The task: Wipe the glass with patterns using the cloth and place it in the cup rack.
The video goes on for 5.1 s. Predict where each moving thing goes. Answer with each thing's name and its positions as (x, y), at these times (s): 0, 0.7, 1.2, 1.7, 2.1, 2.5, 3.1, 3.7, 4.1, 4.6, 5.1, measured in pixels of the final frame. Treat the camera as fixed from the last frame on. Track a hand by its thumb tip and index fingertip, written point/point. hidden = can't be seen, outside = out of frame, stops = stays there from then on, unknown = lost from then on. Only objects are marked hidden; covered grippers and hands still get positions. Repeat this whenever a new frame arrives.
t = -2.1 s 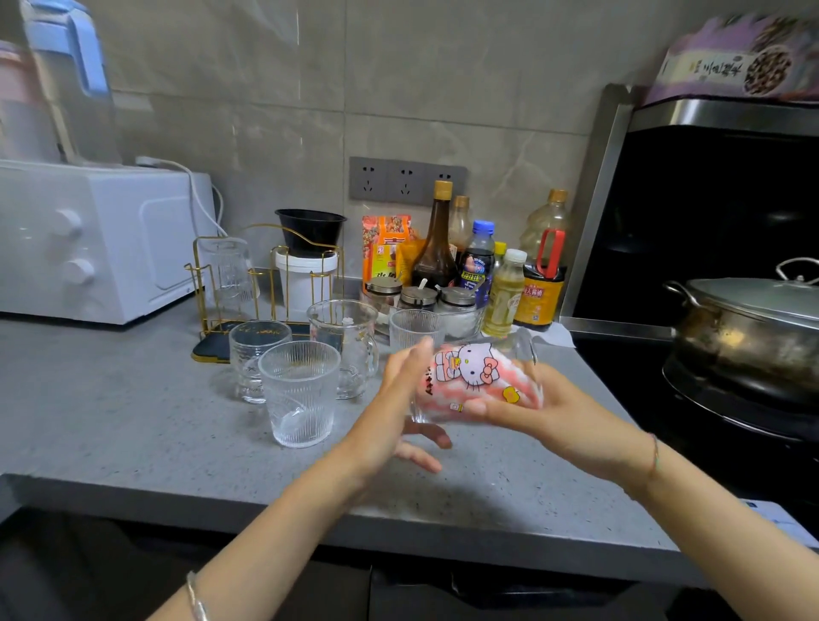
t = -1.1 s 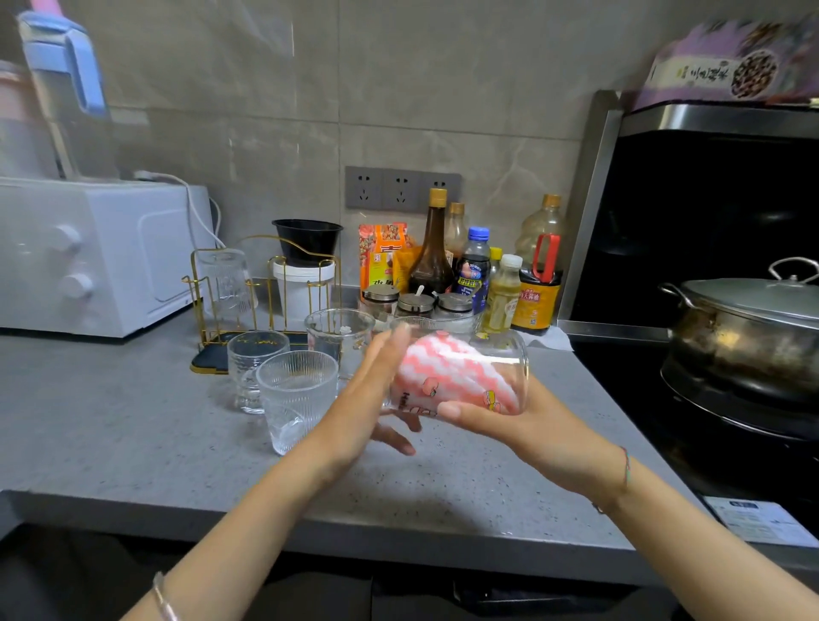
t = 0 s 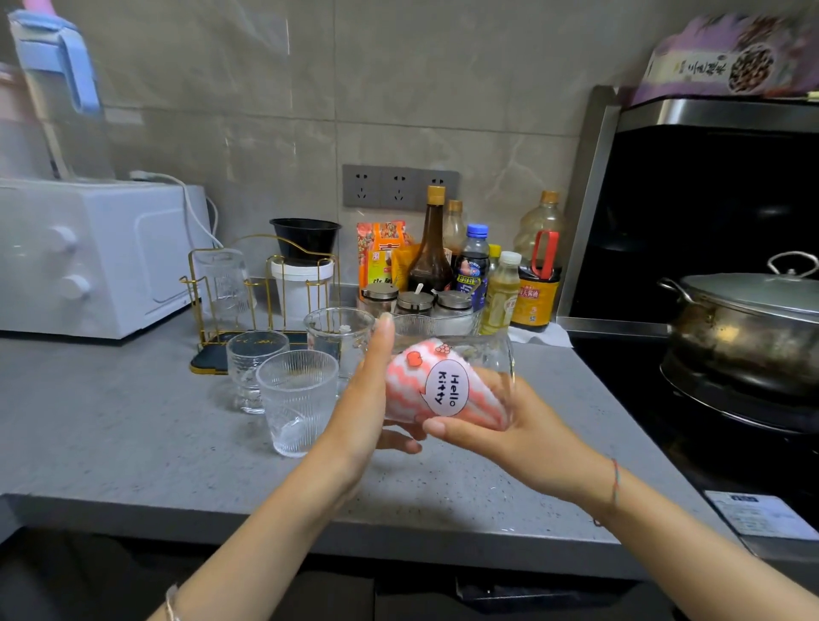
Hello Kitty patterned glass: (448, 382) (461, 379) (444, 367) (455, 390) (444, 372) (449, 392) (440, 370) (453, 381) (452, 379) (466, 394) (431, 441)
pink and white striped cloth: (445, 387) (466, 377) (462, 375) (458, 390) (462, 372) (449, 391) (454, 371) (456, 381) (457, 376) (474, 394) (488, 385)
left hand: (390, 324)/(446, 374) (425, 367)/(427, 320) (431, 335)/(411, 341) (449, 381)/(420, 326) (425, 323)/(425, 339) (434, 383)/(419, 343) (390, 332)/(413, 348) (430, 369)/(422, 326) (419, 367)/(414, 349) (414, 369)/(430, 353) (442, 381)/(464, 413)
right hand: (424, 426)/(410, 394) (453, 396)/(431, 363) (436, 424)/(430, 379) (438, 395)/(413, 380) (420, 411)/(427, 379) (440, 409)/(405, 387) (420, 408)/(424, 376) (444, 374)/(419, 367) (441, 441)/(422, 383) (464, 414)/(443, 373) (499, 390)/(445, 356)

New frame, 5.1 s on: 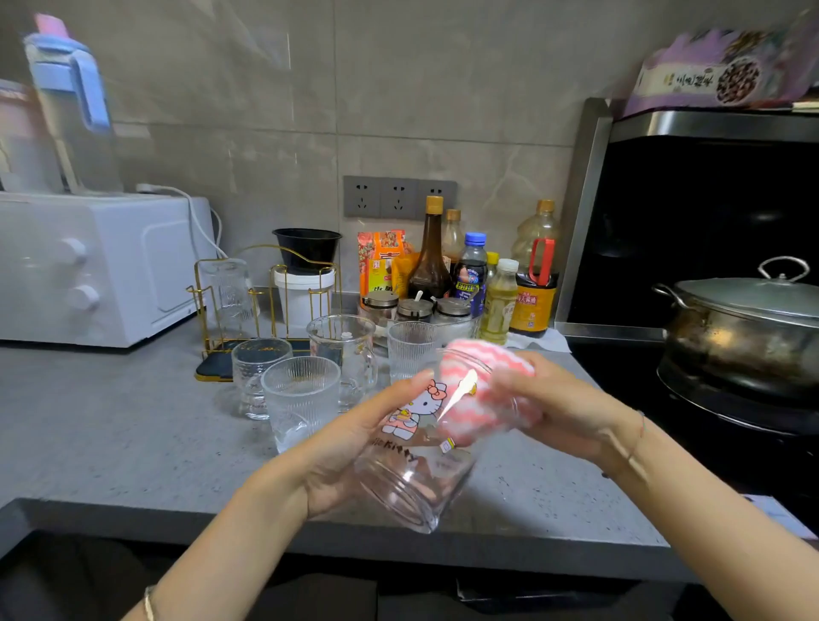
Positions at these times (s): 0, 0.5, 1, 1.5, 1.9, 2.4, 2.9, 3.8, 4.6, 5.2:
Hello Kitty patterned glass: (430, 442) (408, 376) (411, 358) (417, 368) (413, 408) (420, 437) (438, 406) (444, 374) (438, 371) (418, 377)
pink and white striped cloth: (484, 387) (452, 350) (406, 403) (414, 401) (519, 341) (446, 376) (455, 353) (472, 331) (472, 321) (465, 330)
left hand: (440, 384)/(461, 415) (386, 323)/(445, 342) (394, 328)/(445, 353) (404, 362)/(434, 363) (418, 378)/(418, 371) (426, 383)/(455, 399) (497, 450)/(432, 353) (496, 420)/(457, 334) (464, 400)/(444, 331) (439, 394)/(466, 377)
right hand: (493, 391)/(443, 360) (448, 351)/(420, 320) (401, 425)/(386, 370) (409, 420)/(385, 376) (535, 299)/(510, 330) (438, 362)/(424, 356) (436, 324)/(459, 367) (455, 299)/(472, 346) (459, 278)/(461, 324) (454, 299)/(448, 337)

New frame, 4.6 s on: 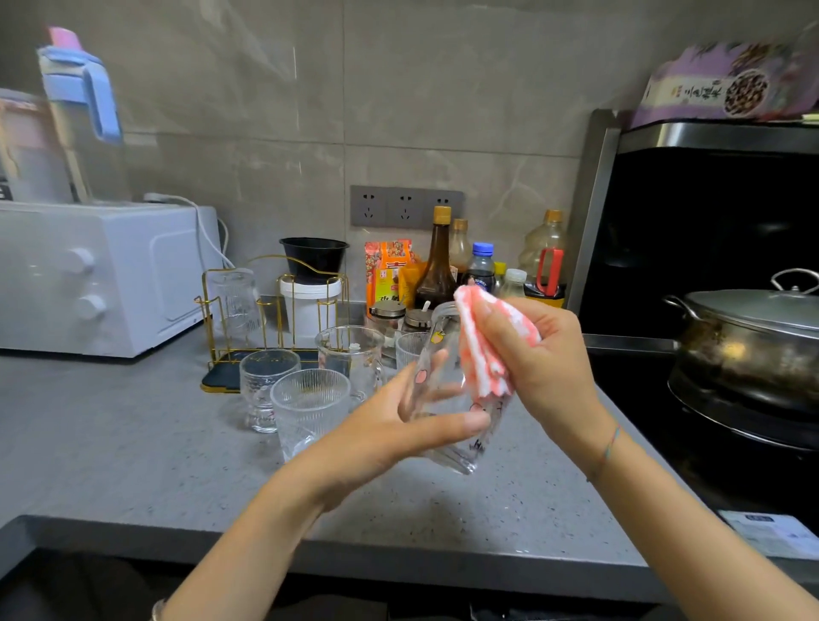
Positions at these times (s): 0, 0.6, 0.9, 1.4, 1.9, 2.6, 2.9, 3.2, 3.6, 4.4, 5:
Hello Kitty patterned glass: (456, 388) (436, 396) (457, 399) (459, 402) (453, 390) (436, 392) (427, 388) (428, 404) (428, 415) (400, 326) (268, 283)
pink and white striped cloth: (491, 338) (484, 348) (501, 344) (484, 352) (502, 342) (485, 350) (489, 358) (514, 378) (499, 473) stops
left hand: (485, 421)/(459, 346) (461, 415)/(485, 395) (454, 385)/(483, 385) (500, 445)/(454, 348) (449, 375)/(483, 375) (440, 379)/(486, 383) (418, 361)/(487, 382) (408, 360)/(467, 405) (409, 378)/(462, 413) (399, 358)/(398, 332) (236, 238)/(262, 290)
right hand: (478, 294)/(477, 339) (472, 315)/(465, 353) (491, 313)/(472, 346) (469, 313)/(483, 365) (485, 301)/(487, 354) (483, 312)/(461, 339) (497, 341)/(460, 362) (519, 351)/(499, 375) (493, 443)/(500, 424) (410, 305)/(431, 272) (234, 280)/(251, 210)

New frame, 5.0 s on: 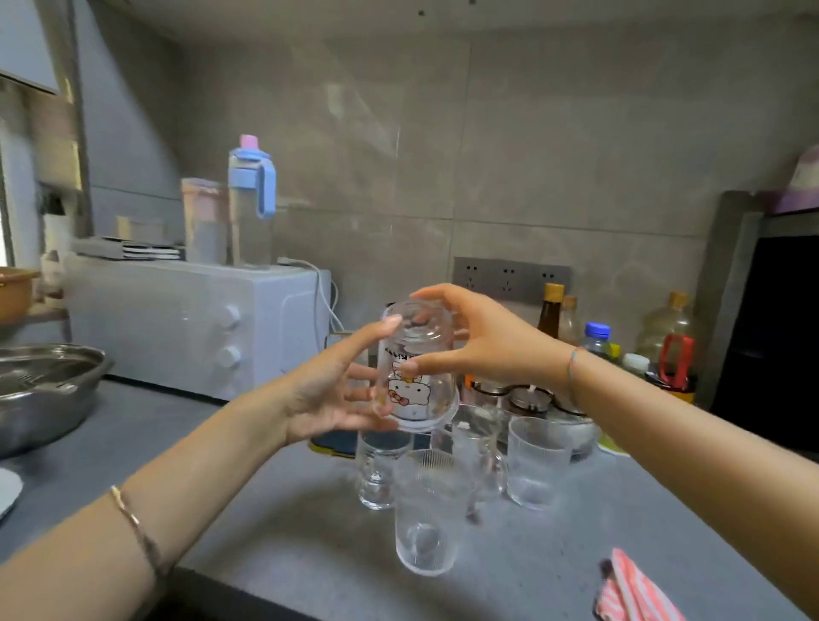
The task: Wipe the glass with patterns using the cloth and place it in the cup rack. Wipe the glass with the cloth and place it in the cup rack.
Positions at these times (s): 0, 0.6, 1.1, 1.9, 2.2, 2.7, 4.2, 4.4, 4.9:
Hello Kitty patterned glass: (417, 366) (401, 285) (409, 305) (398, 362) (398, 374) stops
ribbed clear glass: (430, 512) hidden hidden hidden hidden hidden (431, 509) (444, 520) (539, 543)
left hand: (405, 328)/(399, 366) (359, 313)/(363, 320) (364, 315)/(375, 331) (372, 345)/(373, 334) (378, 341)/(373, 334) (377, 339)/(373, 333) (465, 555)/(408, 469) (473, 565)/(421, 483) (579, 580)/(519, 514)
right hand: (396, 365)/(405, 294) (392, 271)/(403, 242) (401, 296)/(411, 271) (399, 349)/(396, 332) (396, 356)/(392, 342) (390, 360)/(388, 343) (525, 492)/(518, 481) (577, 515)/(571, 506) (627, 570)/(663, 608)

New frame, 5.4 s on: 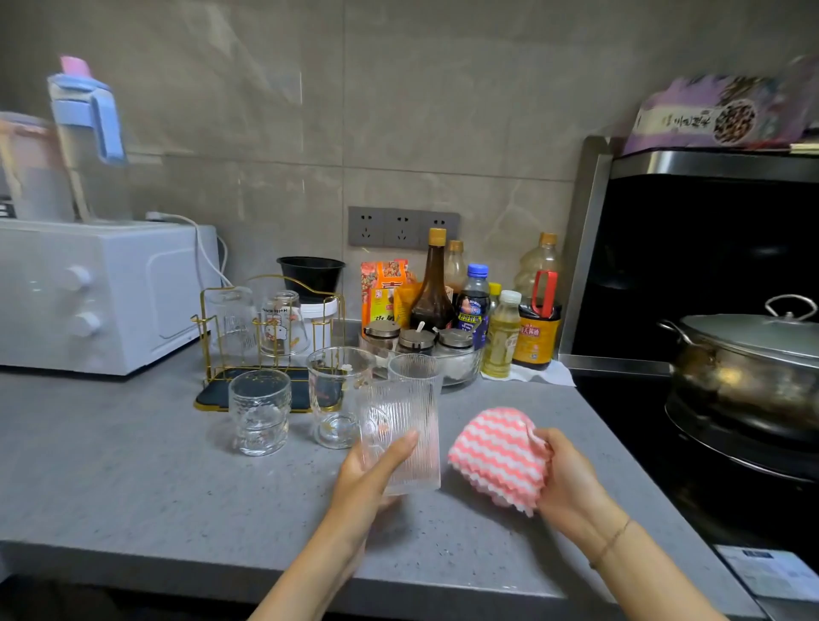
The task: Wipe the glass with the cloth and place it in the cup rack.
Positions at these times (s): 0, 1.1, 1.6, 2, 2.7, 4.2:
pink and white striped cloth: (500, 458) (416, 414) (422, 392) (419, 410) (395, 442) (428, 391)
ribbed clear glass: (399, 437) (411, 369) (417, 387) (419, 383) (395, 383) (415, 420)
left hand: (426, 440)/(406, 422) (384, 348)/(401, 340) (394, 367)/(438, 351) (381, 360)/(452, 368) (368, 354)/(456, 385) (383, 375)/(433, 369)
right hand: (522, 430)/(489, 431) (408, 431)/(388, 370) (408, 396)/(384, 332) (392, 418)/(380, 350) (365, 468)/(354, 397) (416, 381)/(394, 333)

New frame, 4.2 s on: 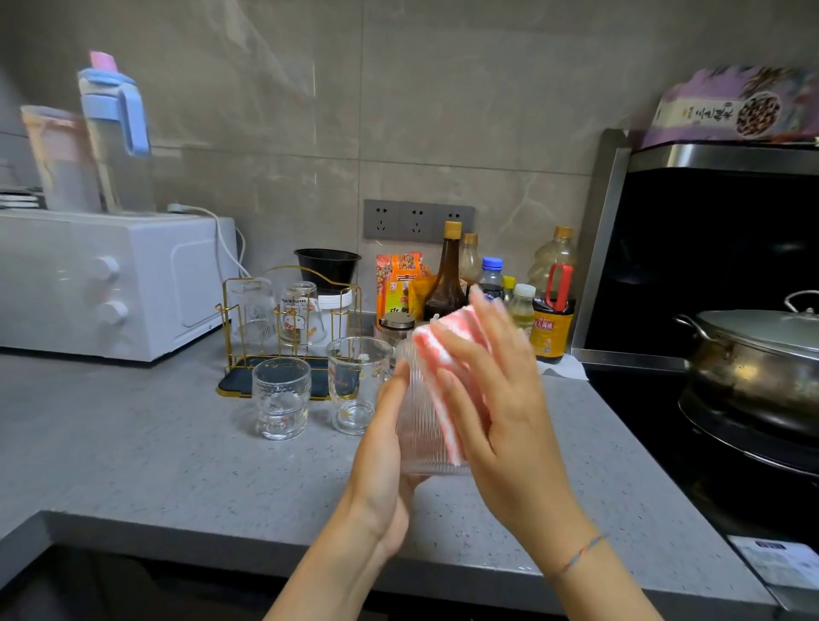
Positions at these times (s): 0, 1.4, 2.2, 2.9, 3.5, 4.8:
pink and white striped cloth: (456, 374) (426, 405) (399, 442) (409, 432) (453, 368) (417, 444)
ribbed clear glass: (438, 405) (419, 382) (400, 375) (404, 383) (428, 407) (400, 381)
left hand: (408, 361)/(455, 357) (386, 347)/(461, 362) (356, 331)/(455, 383) (362, 339)/(461, 366) (397, 356)/(456, 353) (353, 334)/(461, 363)
right hand: (442, 366)/(420, 319) (414, 432)/(386, 372) (375, 476)/(356, 411) (381, 466)/(364, 396) (432, 376)/(431, 302) (391, 477)/(381, 394)

